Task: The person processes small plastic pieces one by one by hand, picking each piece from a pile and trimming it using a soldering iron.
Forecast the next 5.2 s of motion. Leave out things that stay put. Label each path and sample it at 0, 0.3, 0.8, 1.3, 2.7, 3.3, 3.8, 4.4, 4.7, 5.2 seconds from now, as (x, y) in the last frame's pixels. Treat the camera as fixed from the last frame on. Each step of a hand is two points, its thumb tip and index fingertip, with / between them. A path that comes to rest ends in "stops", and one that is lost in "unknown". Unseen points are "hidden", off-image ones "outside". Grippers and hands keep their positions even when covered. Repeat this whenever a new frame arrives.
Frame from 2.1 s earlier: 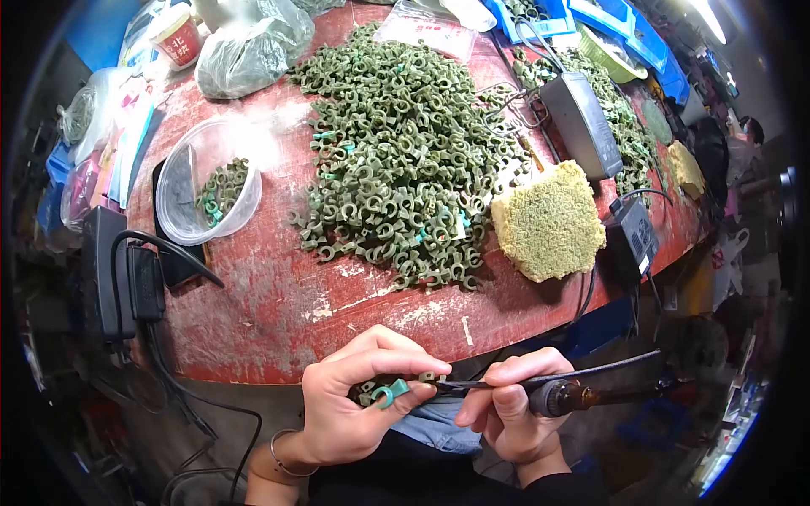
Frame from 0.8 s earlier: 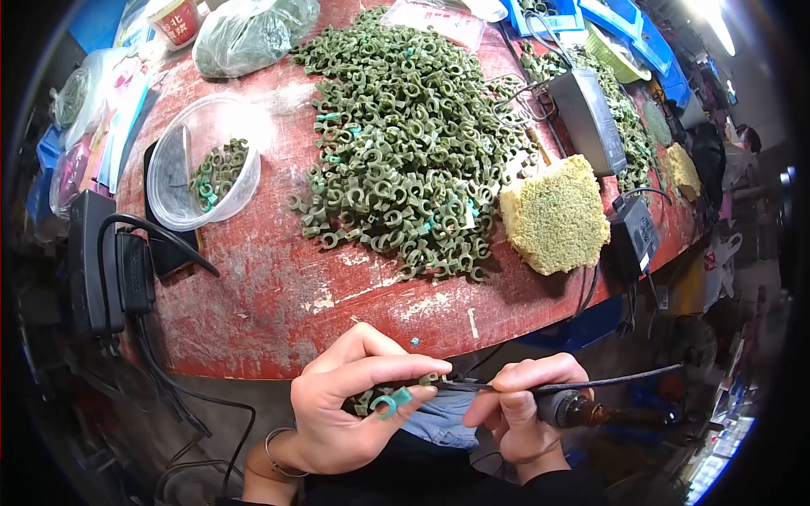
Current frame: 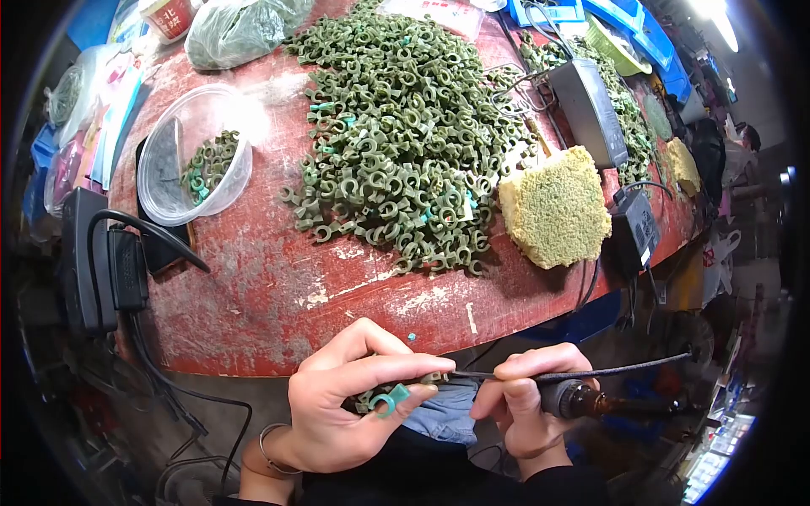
soldering iron: (573, 398) (570, 402) (577, 403) (571, 401) (528, 348) (494, 340) (479, 339) (462, 341) stops
flat metal file: (572, 374) (570, 378) (574, 378) (573, 375) (556, 349) (530, 357) (507, 351) (496, 357) stops
handful of green plastic clips: (382, 398) (380, 396) (381, 398) (382, 399) (368, 401) (333, 340) (322, 334) stops
left hand: (439, 386)/(440, 364) (438, 389)/(435, 353) (437, 393)/(432, 349) (449, 405)/(441, 377) (412, 380)/(403, 369) (377, 326)/(362, 304) (362, 315)/(352, 294) stops
right hand: (513, 383)/(502, 367) (513, 381)/(507, 363) (519, 388)/(514, 364) (512, 395)/(498, 371) (477, 351)/(515, 318) (451, 372)/(479, 314) (442, 366)/(473, 323) (436, 364)/(474, 324) stops

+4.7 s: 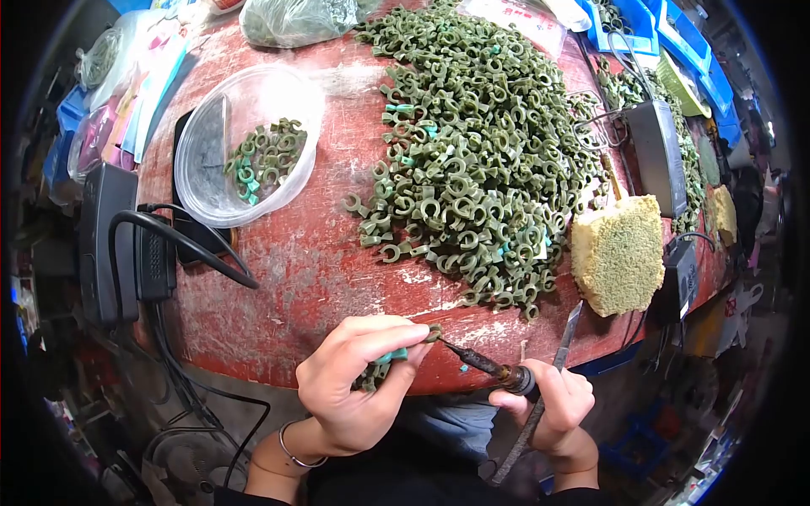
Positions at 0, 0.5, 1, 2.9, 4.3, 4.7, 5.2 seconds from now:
soldering iron: (514, 378) (517, 378) (515, 377) (513, 379) (518, 379) (551, 370) (551, 370)
flat metal file: (542, 397) (542, 398) (541, 398) (542, 398) (545, 401) (566, 398) (572, 397)
handful of green plastic clips: (378, 366) (378, 365) (380, 366) hidden (372, 365) (382, 347) (451, 334)
right hand: (482, 394)/(526, 363) (483, 393)/(525, 364) (483, 393)/(526, 364) (481, 396)/(522, 366) (485, 397)/(522, 369) (516, 395)/(531, 366) (520, 398)/(535, 367)

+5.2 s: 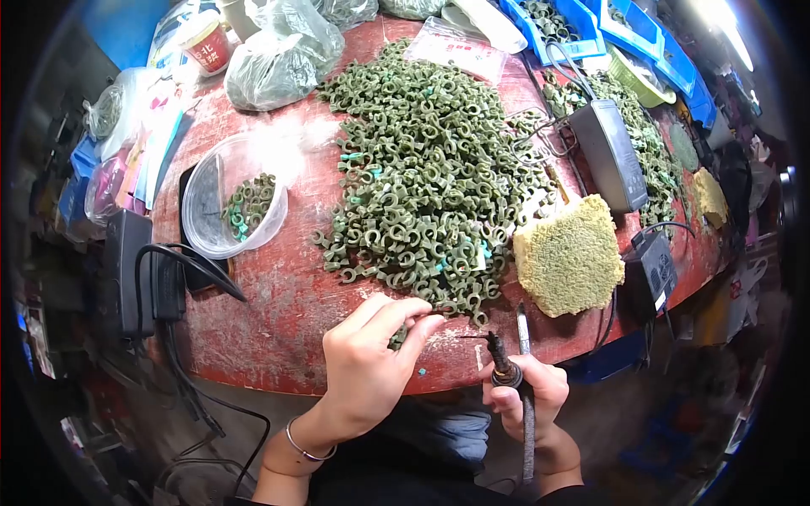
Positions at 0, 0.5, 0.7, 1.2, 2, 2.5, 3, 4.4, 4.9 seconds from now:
soldering iron: (504, 369) (504, 372) (504, 373) (544, 365) (540, 413) (539, 427) (544, 420) (472, 383) (472, 382)
flat metal file: (528, 395) (528, 398) (529, 399) (558, 382) (533, 393) (539, 403) (540, 398) (501, 402) (500, 404)
handful of green plastic clips: (397, 336) (374, 351) (402, 341) (387, 368) (365, 398) (368, 402) (371, 393) hidden (339, 368)
olive green plastic clip: hidden (414, 325) (419, 326) (437, 357) (420, 389) (427, 393) (424, 387) hidden (386, 342)
left hand: (430, 322)/(424, 313) (418, 336)/(402, 329) (432, 332)/(413, 330) (424, 356)/(429, 348) (413, 393)/(423, 373) (416, 397)/(429, 375) (418, 395)/(430, 368) unknown

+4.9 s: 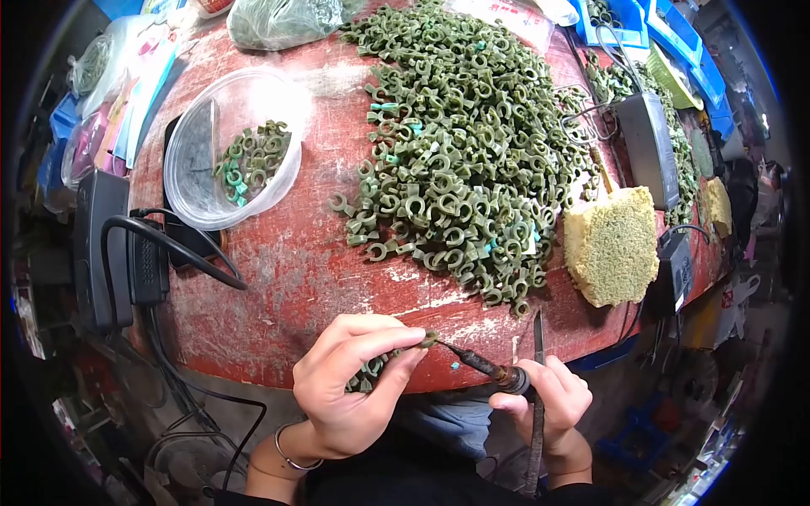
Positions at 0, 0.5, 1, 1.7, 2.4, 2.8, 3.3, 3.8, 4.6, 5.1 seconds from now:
soldering iron: (509, 378) (510, 378) (509, 378) (524, 380) (520, 378) (517, 378) (509, 379) (508, 379) (508, 378) (528, 376)
flat metal file: (538, 402) (540, 403) (540, 403) (549, 402) (549, 401) (545, 400) (540, 401) (538, 401) (538, 399) (553, 394)

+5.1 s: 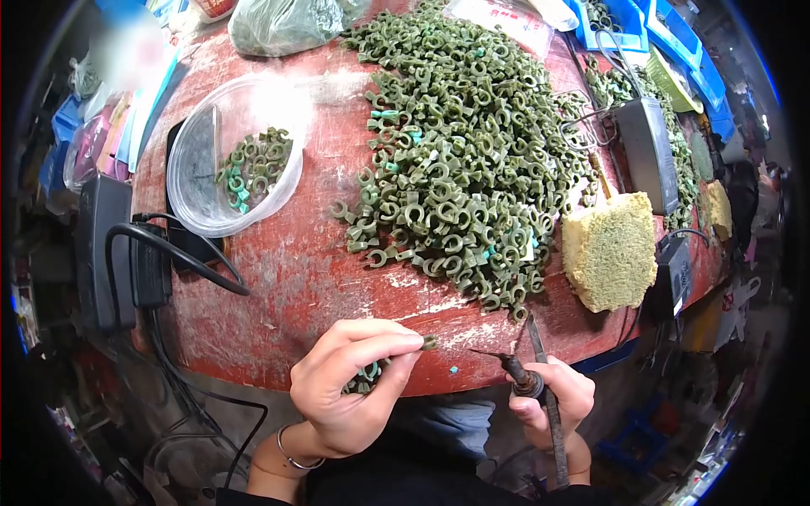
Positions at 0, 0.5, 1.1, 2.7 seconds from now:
soldering iron: (525, 381) (541, 392) (690, 186) (613, 310)
flat metal file: (551, 398) (552, 419) (682, 248) hidden
handful of green plastic clips: (364, 377) (408, 407) (169, 326) hidden
olive green plastic clip: (429, 342) (482, 408) hidden hidden
left hand: (410, 351)/(410, 337) (464, 416)/(478, 390) (297, 289)/(311, 228) unknown
right hand: (492, 406)/(521, 368) (477, 415)/(490, 405) (681, 204)/(682, 209) (612, 260)/(624, 237)

